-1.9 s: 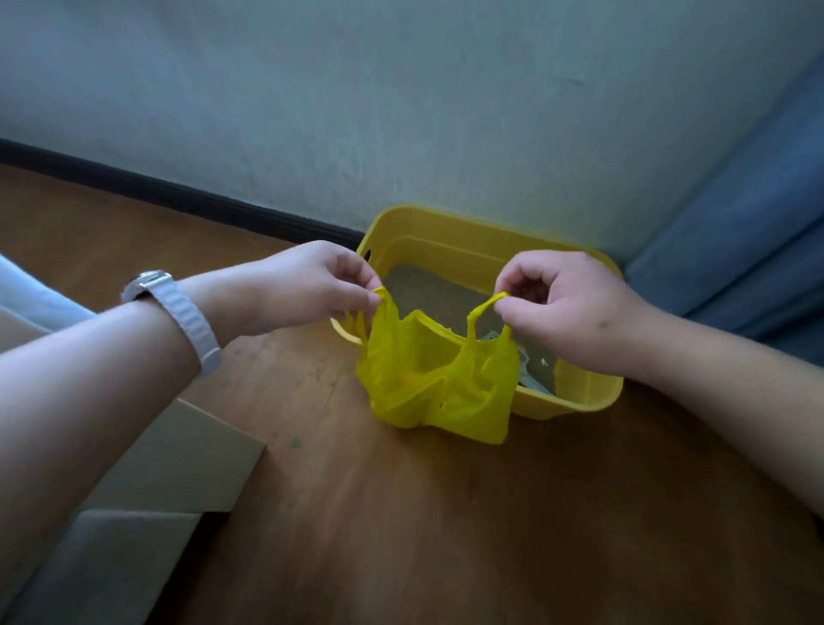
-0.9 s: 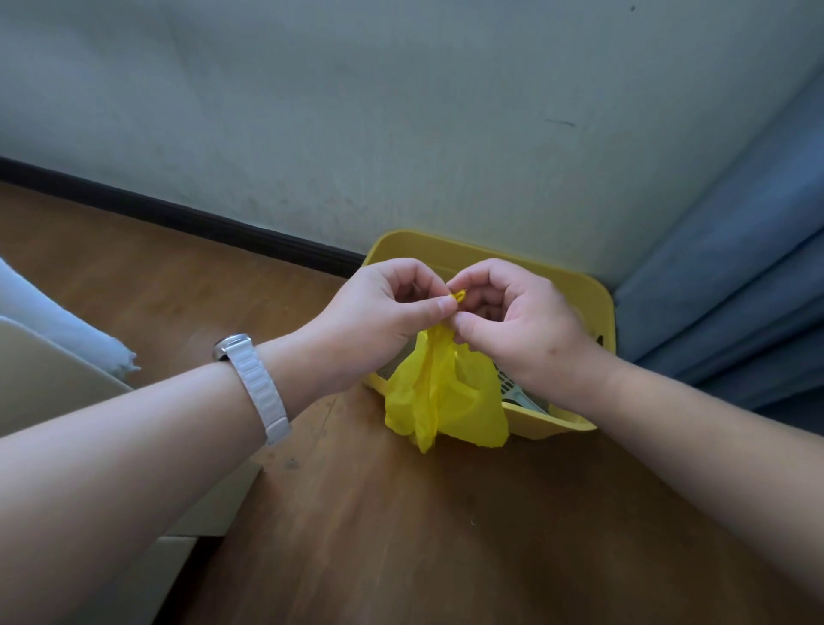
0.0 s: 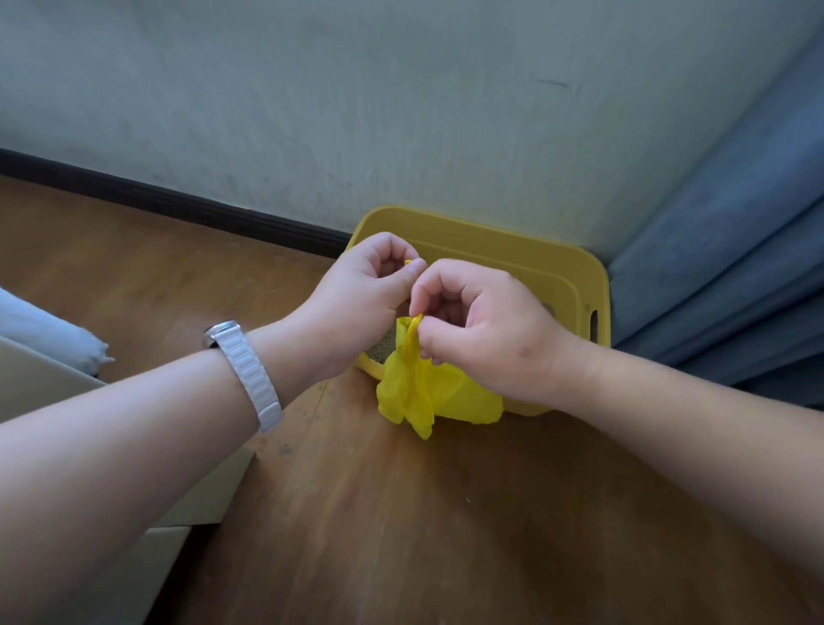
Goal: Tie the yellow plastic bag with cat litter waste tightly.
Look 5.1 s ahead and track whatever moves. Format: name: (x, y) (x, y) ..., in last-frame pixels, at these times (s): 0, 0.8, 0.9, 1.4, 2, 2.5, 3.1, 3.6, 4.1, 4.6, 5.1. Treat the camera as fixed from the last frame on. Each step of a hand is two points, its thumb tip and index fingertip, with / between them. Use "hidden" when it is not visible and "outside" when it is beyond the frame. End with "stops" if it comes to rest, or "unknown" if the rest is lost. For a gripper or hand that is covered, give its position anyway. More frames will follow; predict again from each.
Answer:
yellow plastic bag: (427, 387) (427, 375) (438, 377) (439, 394) (403, 367) (429, 372) (428, 354) (438, 373) (448, 360) (458, 358) (493, 280)
left hand: (424, 267)/(420, 275) (445, 302)/(425, 288) (447, 311)/(441, 292) (429, 316)/(428, 319) (433, 298)/(439, 298) (401, 303)/(397, 311) (316, 312)/(316, 319) (400, 264)/(396, 278) (440, 264)/(432, 268) (468, 282)/(469, 271) (517, 166)/(519, 156)
right hand: (423, 324)/(416, 317) (440, 309)/(440, 312) (442, 322)/(443, 326) (444, 340)/(426, 351) (435, 307)/(445, 311) (459, 298)/(462, 321) (547, 297)/(550, 317) (493, 269)/(494, 281) (460, 266)/(465, 277) (460, 263)/(463, 268) (493, 299)/(497, 243)

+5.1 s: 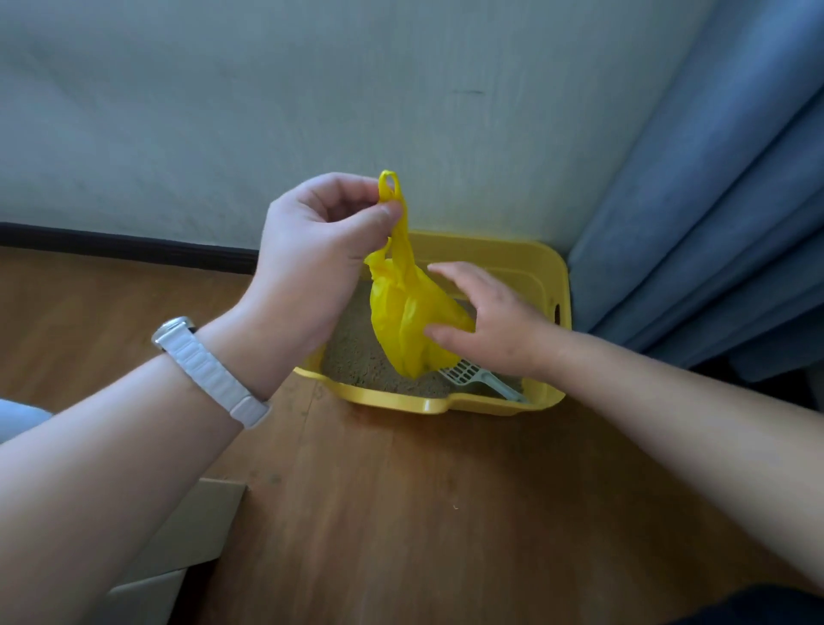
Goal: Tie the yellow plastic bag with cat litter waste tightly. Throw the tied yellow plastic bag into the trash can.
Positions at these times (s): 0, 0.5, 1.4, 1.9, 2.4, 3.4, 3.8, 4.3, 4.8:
yellow plastic bag: (412, 313) (483, 31) hidden hidden hidden hidden hidden hidden hidden
left hand: (401, 210)/(396, 203) outside unknown
right hand: (424, 325)/(427, 265) (453, 163)/(486, 84) unknown

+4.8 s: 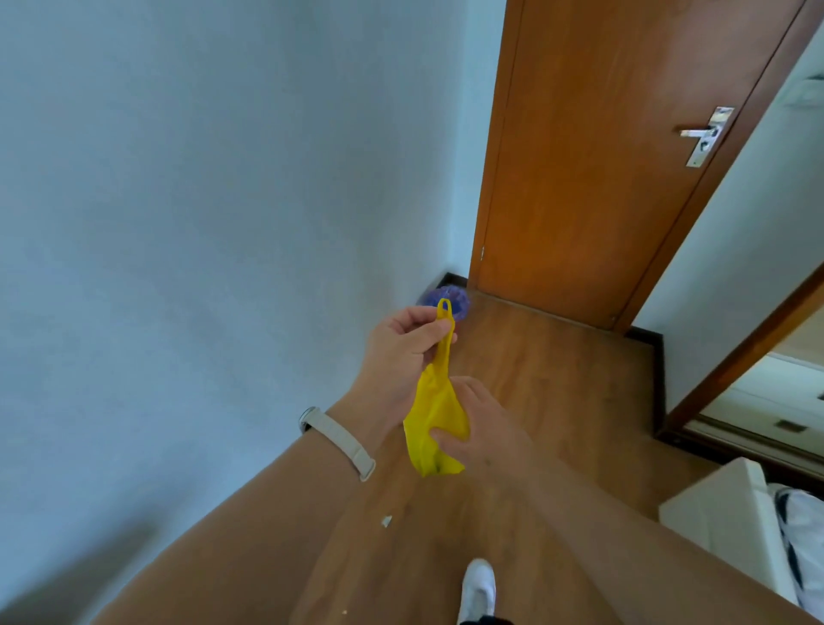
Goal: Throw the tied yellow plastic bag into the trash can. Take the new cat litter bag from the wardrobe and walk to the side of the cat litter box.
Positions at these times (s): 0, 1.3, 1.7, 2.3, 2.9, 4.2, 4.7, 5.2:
yellow plastic bag: (434, 419) (463, 245) (457, 204) (460, 208) (459, 227) (454, 298) stops
left hand: (447, 325)/(447, 318) (472, 164)/(472, 161) (465, 135)/(465, 130) (470, 146)/(471, 143) (467, 178)/(469, 174) (454, 246)/(452, 247) (469, 190)/(465, 193) (513, 150)/(517, 143)
right hand: (432, 431)/(437, 382) (460, 228)/(469, 213) (454, 186)/(460, 169) (463, 186)/(468, 177) (461, 206)/(462, 199) (473, 246)/(477, 246) (486, 189)/(490, 188) (526, 154)/(539, 151)

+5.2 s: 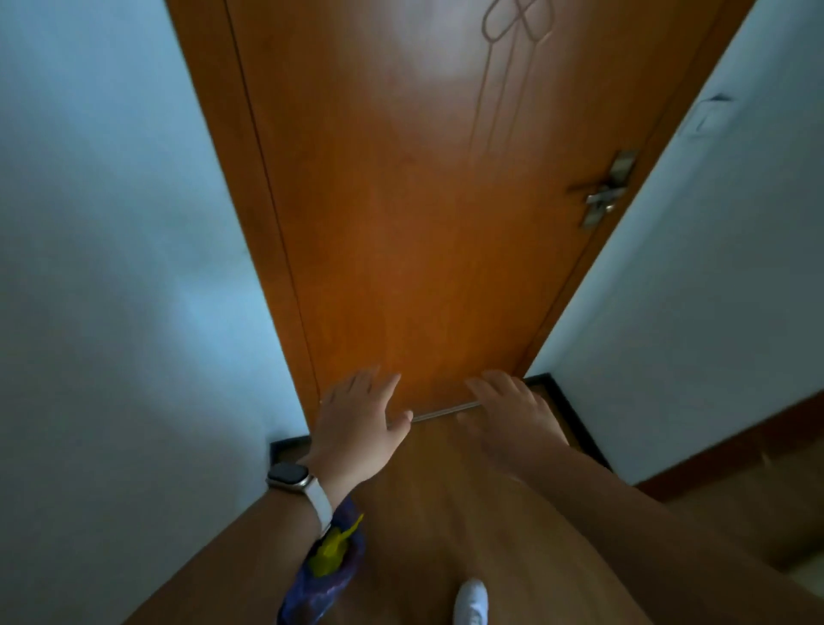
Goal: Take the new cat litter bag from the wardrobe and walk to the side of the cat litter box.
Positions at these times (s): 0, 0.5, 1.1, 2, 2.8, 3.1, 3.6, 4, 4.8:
cream cat litter bag: hidden hidden hidden hidden (731, 280) (731, 280) (731, 280) (731, 280) (746, 288)
left hand: (413, 403)/(399, 362) (626, 449)/(609, 390) outside outside outside outside outside (811, 253)/(785, 242) (776, 265)/(772, 265)
right hand: (456, 410)/(465, 371) (703, 475)/(699, 433) outside outside outside outside outside outside (770, 246)/(753, 254)

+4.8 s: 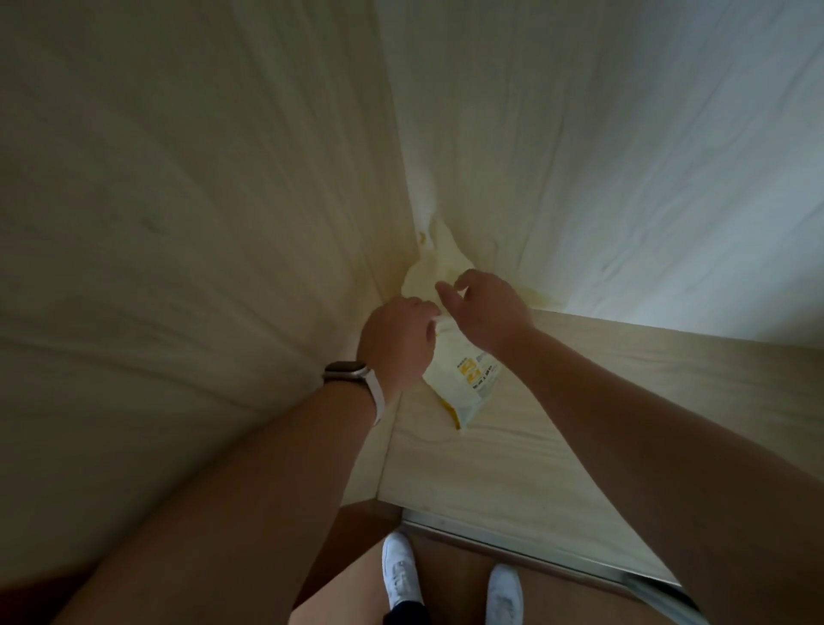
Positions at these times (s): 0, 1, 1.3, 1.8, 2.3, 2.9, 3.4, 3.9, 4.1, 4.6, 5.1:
cream cat litter bag: (451, 341) (523, 416) (584, 480) (638, 530) (644, 524) (585, 492) (607, 506) outside outside outside outside
left hand: (427, 321)/(433, 318) (499, 386)/(469, 353) (587, 452)/(596, 394) (699, 499)/(702, 439) (697, 474)/(686, 487) (543, 466)/(562, 450) (606, 471)/(588, 502) outside outside unknown
right hand: (439, 283)/(454, 288) (579, 441)/(607, 470) (680, 517)/(718, 552) (792, 600)/outside (788, 582)/outside (688, 533)/(723, 569) (704, 540)/(725, 568) outside outside outside outside

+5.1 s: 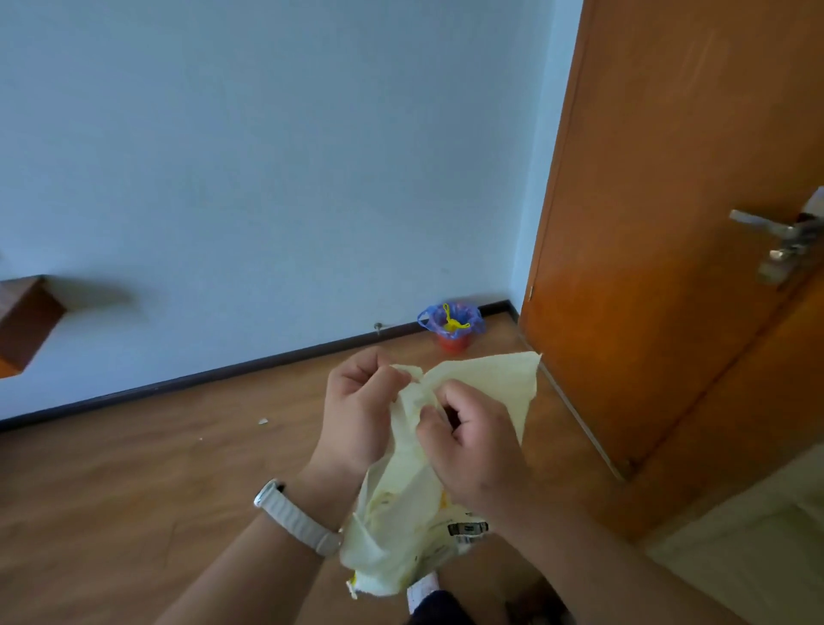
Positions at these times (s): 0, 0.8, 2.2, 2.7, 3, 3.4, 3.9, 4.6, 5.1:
cream cat litter bag: (415, 490) (344, 233) (206, 241) (49, 269) outside outside outside outside outside
left hand: (411, 384)/(386, 399) (329, 207)/(318, 227) (170, 228)/(179, 246) (9, 267)/(25, 282) outside outside outside outside outside
right hand: (427, 407)/(453, 432) (351, 207)/(367, 217) (203, 220)/(219, 218) (51, 244)/(72, 244) outside outside outside outside outside

